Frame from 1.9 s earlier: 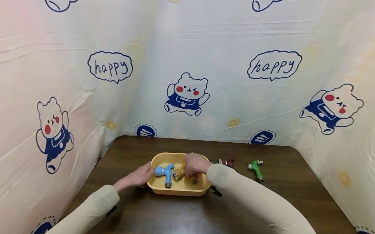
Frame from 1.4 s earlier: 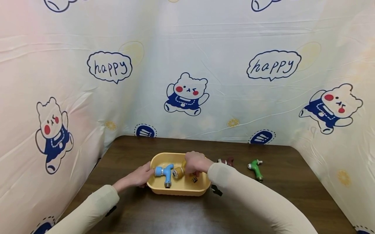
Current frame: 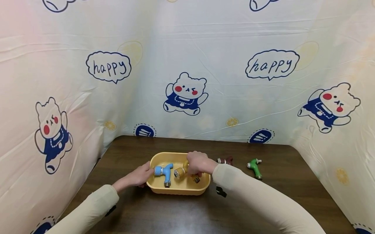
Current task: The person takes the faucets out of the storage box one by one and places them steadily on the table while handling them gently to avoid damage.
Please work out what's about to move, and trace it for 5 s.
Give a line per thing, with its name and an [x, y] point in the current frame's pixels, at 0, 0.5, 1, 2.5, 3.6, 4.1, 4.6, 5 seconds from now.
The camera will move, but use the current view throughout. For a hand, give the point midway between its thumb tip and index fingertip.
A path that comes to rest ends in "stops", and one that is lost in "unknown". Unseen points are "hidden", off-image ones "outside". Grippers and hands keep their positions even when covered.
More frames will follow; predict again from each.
yellow faucet: [186, 171] [187, 171] [188, 171] [191, 168] [198, 168] [202, 168] [206, 169] [210, 169]
right hand: [185, 172] [187, 172] [188, 173] [192, 172] [199, 172] [203, 173] [206, 175] [209, 176]

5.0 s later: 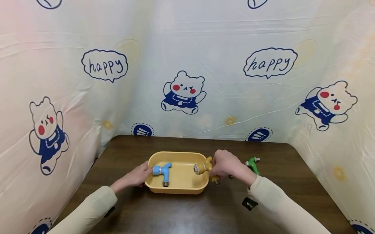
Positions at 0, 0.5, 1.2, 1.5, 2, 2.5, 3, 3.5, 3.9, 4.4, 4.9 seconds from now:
yellow faucet: [208, 168] [212, 170] [217, 172] [219, 174] [223, 179] [226, 183] [226, 188] [227, 191] [228, 193] stops
right hand: [207, 175] [212, 176] [217, 179] [218, 183] [223, 187] [225, 192] [226, 197] [226, 200] [227, 202] stops

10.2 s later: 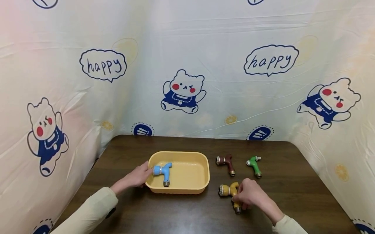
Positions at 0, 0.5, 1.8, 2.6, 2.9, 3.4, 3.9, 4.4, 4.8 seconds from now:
right hand: [231, 202] [231, 202] [231, 201] [234, 193] [235, 191] [234, 186] [231, 184] [228, 180] [224, 174]

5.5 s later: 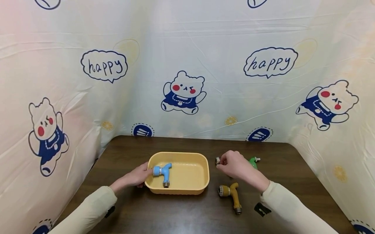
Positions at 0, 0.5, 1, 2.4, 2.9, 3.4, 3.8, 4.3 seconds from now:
right hand: [214, 169] [206, 165] [200, 164] [187, 164] [183, 165] [180, 166] [176, 168] [173, 168]

